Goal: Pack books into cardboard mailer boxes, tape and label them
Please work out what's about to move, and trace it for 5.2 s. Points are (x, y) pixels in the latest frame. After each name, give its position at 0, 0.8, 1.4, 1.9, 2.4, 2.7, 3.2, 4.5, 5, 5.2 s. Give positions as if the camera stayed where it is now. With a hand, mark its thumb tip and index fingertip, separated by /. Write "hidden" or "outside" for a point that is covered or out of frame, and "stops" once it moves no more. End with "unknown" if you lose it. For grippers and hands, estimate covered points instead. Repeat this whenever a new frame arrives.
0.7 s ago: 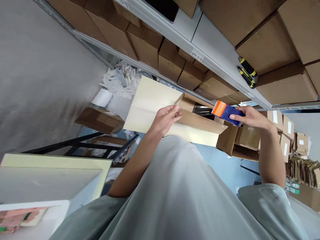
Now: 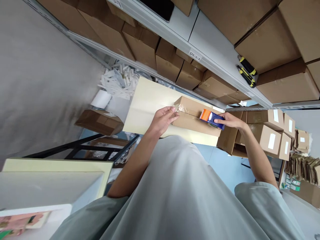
brown cardboard mailer box: (198, 117) (197, 119) (202, 119) (196, 117) (192, 115) (192, 115) (203, 118) (201, 122) (205, 120) (202, 118)
orange and blue tape dispenser: (213, 119) (208, 119) (211, 121) (246, 131) (232, 128) (220, 126) (233, 124) (215, 41) (216, 46) (216, 46)
left hand: (177, 108)/(174, 111) (176, 108)/(173, 110) (180, 109)/(178, 109) (179, 108)/(177, 109) (181, 108)/(180, 108) (182, 108)/(179, 109) (189, 109)/(189, 104) (199, 89)/(204, 79) (181, 113)/(172, 103) (192, 113)/(182, 109)
right hand: (214, 123)/(216, 124) (208, 122)/(214, 124) (212, 127)/(213, 126) (249, 131)/(248, 133) (232, 131)/(231, 130) (220, 129)/(221, 128) (231, 126)/(232, 128) (219, 54)/(223, 45) (225, 123)/(229, 119) unknown

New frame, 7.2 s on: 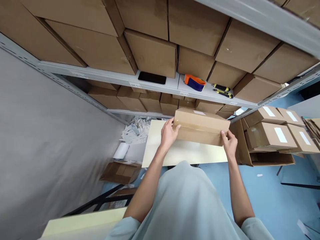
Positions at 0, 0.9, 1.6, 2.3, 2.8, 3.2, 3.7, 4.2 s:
brown cardboard mailer box: (201, 127) (185, 135) (189, 137) stops
orange and blue tape dispenser: (194, 83) (194, 83) (193, 82) (225, 114) (240, 163) (256, 182) (231, 164) (221, 151)
left hand: (178, 126)/(176, 119) (162, 133)/(162, 124) (197, 93)/(198, 88) (224, 127)/(224, 125) (264, 209)/(259, 187) outside/(287, 232) (229, 175)/(229, 174) (191, 164)/(191, 165)

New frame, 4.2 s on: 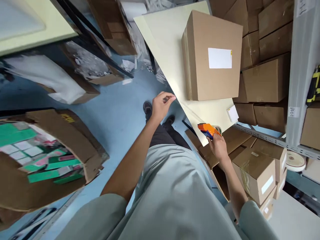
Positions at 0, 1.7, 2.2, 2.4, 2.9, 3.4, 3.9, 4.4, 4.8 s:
brown cardboard mailer box: (213, 57) hidden (220, 77) (222, 73) (229, 60) (214, 58) (220, 66) (219, 66) (219, 71)
orange and blue tape dispenser: (209, 131) (190, 127) (219, 119) (221, 113) (214, 110) (188, 102) (186, 104) (208, 103) (223, 103)
right hand: (208, 137)/(210, 139) (191, 133)/(189, 131) (218, 124)/(218, 124) (223, 118)/(221, 117) (220, 117)/(215, 114) (187, 109)/(185, 105) (186, 110)/(183, 105) unknown

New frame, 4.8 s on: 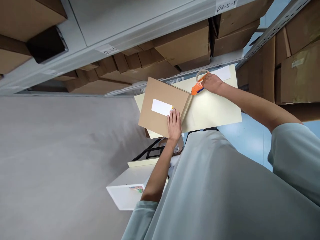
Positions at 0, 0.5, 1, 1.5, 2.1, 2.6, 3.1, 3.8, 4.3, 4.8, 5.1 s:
brown cardboard mailer box: (165, 108) (164, 110) (159, 111) (159, 113) (160, 113) (159, 111) (164, 115) (168, 115) (166, 116) (161, 123) (161, 123)
orange and blue tape dispenser: (199, 84) (202, 102) (195, 113) (192, 127) (201, 88) (197, 84) (203, 97) (218, 94) (198, 91) (145, 48) outside
left hand: (180, 121)/(179, 111) (175, 129)/(178, 121) (179, 95)/(166, 88) (181, 111)/(176, 101) (188, 113)/(180, 103) (185, 104)/(176, 94) (194, 112)/(190, 107) (197, 118)/(195, 116) (196, 117)/(196, 114) (165, 89)/(145, 70) (133, 57)/(107, 20)
right hand: (206, 84)/(205, 84) (209, 102)/(207, 101) (202, 115)/(198, 114) (198, 128)/(195, 127) (208, 91)/(208, 90) (201, 85)/(202, 84) (210, 97)/(210, 96) (216, 98)/(223, 95) (196, 94)/(202, 91) (146, 59)/(157, 48) (94, 1)/outside

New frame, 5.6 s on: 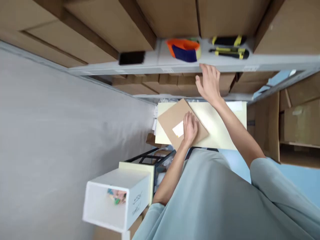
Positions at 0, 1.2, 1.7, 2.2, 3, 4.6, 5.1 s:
brown cardboard mailer box: (182, 125) (185, 125) (185, 127) (183, 128) (185, 122) (199, 119) (198, 123)
left hand: (196, 121)/(193, 113) (201, 127)/(199, 120) (202, 127)/(200, 120) (191, 114)/(187, 106) (160, 110)/(166, 108) (165, 123)/(174, 118) (173, 121)/(175, 117)
right hand: (198, 80)/(198, 70) (202, 123)/(198, 121) (204, 126)/(201, 124) (211, 130)/(209, 131) (213, 132)/(218, 124) unknown

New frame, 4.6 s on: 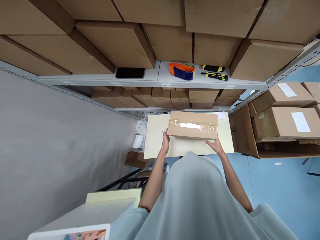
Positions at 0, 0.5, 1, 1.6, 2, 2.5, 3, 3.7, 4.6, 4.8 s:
white shipping label: (221, 115) (221, 115) (221, 115) (221, 115) (221, 115) (222, 113) (229, 111) (234, 120) (196, 125) (189, 123)
left hand: (162, 132)/(169, 127) (171, 128)/(171, 125) (173, 127)/(171, 126) (208, 124)/(206, 119) (218, 123)/(216, 118) (223, 121)/(222, 116) (220, 119)/(221, 113) (220, 118)/(223, 114) (195, 132)/(194, 136) (182, 138)/(183, 131)

